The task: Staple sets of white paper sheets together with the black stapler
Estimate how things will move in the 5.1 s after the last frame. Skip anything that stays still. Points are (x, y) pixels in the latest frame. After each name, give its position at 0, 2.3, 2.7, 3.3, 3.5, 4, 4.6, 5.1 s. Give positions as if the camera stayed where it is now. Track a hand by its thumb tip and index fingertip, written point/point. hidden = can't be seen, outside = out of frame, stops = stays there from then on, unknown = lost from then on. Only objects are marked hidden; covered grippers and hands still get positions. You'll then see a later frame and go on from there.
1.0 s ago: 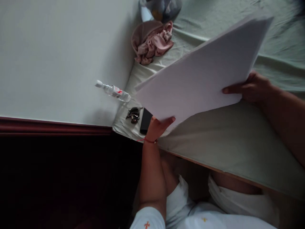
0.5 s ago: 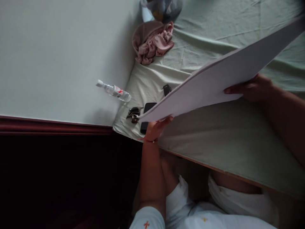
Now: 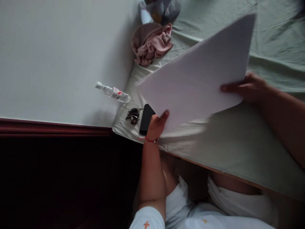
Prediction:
stack of white paper sheets: (198, 81) (217, 122) (221, 122) (222, 126) (222, 127) (216, 128) (226, 131) (214, 115)
black stapler: (166, 92) (166, 92) (168, 94) (170, 93) (170, 94) (170, 92) (173, 94) (173, 94)
left hand: (169, 111)/(170, 111) (162, 107)/(165, 97) (166, 105)/(169, 99) (167, 104)/(169, 99) (167, 104)/(169, 100) (167, 103)/(169, 97) (169, 106)/(171, 108) (182, 107)/(179, 105)
right hand: (220, 91)/(223, 87) (212, 96)/(215, 96) (216, 97)/(216, 98) (220, 100)/(220, 102) (221, 100)/(219, 103) (221, 102)/(230, 105) (220, 103)/(220, 106) (225, 95)/(224, 98)

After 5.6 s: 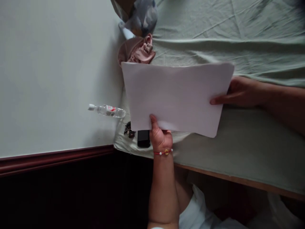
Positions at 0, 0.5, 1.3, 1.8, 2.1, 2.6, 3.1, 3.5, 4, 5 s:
stack of white paper sheets: (176, 97) (189, 86) (197, 81) (197, 79) (197, 78) (198, 78) (195, 91) (187, 88) (186, 83) (195, 73)
left hand: (152, 114)/(154, 107) (159, 118)/(153, 117) (168, 116)/(159, 113) (163, 113)/(157, 117) (158, 113)/(154, 118) (148, 111)/(153, 114) unknown
right hand: (213, 104)/(207, 99) (217, 78)/(216, 75) (228, 71)/(219, 68) (223, 67)/(220, 71) (223, 66)/(224, 70) (225, 67)/(221, 69) (222, 70)/(219, 73) (220, 86)/(216, 76) (216, 93)/(221, 87) (218, 95)/(220, 84)

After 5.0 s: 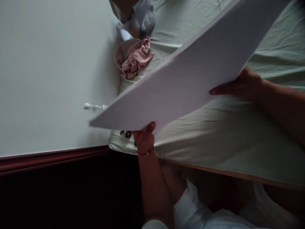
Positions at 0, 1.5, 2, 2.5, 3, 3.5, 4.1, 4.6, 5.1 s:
stack of white paper sheets: (191, 76) (190, 81) (207, 128) (219, 129) (215, 127) (217, 127) (217, 125) (217, 123) (221, 132)
right hand: (211, 96)/(212, 87) (209, 91)/(212, 87) (220, 66)/(209, 87) (207, 103)/(210, 106) (204, 101)/(207, 103) (204, 99)/(206, 102) (207, 97)/(209, 99) (208, 96)/(210, 97) (206, 103)/(209, 106)

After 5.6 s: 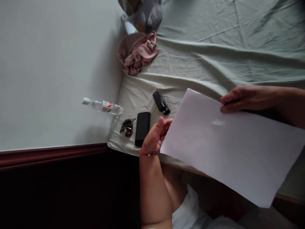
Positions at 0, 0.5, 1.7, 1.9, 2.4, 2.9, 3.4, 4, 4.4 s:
stack of white paper sheets: (231, 144) (203, 100) (200, 82) (200, 81) (201, 78) (199, 85) (199, 87) (205, 75) (206, 70)
left hand: (163, 117)/(176, 123) (157, 117)/(158, 121) (163, 111)/(158, 116) (159, 110)/(157, 118) (156, 110)/(156, 115) (153, 110)/(154, 117) (151, 110)/(152, 115) (162, 110)/(162, 112) (158, 110)/(160, 111)

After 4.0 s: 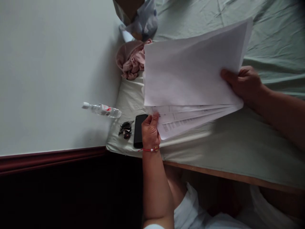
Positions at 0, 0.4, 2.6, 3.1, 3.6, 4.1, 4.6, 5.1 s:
stack of white paper sheets: (195, 80) (196, 74) (194, 103) (212, 124) (190, 101) (211, 128) (222, 124) (219, 131)
right hand: (225, 76)/(220, 75) (221, 70)/(222, 78) (214, 107)/(210, 93) (211, 100)/(206, 100) (209, 98)/(203, 89) (223, 96)/(216, 96) (216, 100)/(214, 103) (210, 106)/(211, 109)

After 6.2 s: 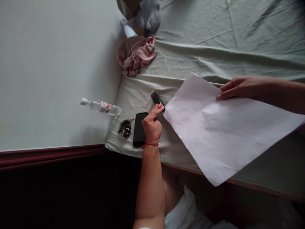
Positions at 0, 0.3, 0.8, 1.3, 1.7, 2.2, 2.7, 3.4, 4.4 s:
stack of white paper sheets: (224, 126) (221, 123) (233, 150) (206, 108) (193, 83) (199, 79) (199, 84) (202, 72) (202, 69)
left hand: (156, 120)/(166, 108) (158, 118)/(166, 107) (141, 116)/(158, 120) (161, 122)/(163, 121) (161, 117)/(159, 115) (163, 111)/(161, 122) (163, 114)/(158, 122) (167, 114)/(164, 115) (162, 111)/(163, 117)
right hand: (216, 99)/(216, 103) (216, 101)/(211, 103) (231, 117)/(228, 118) unknown

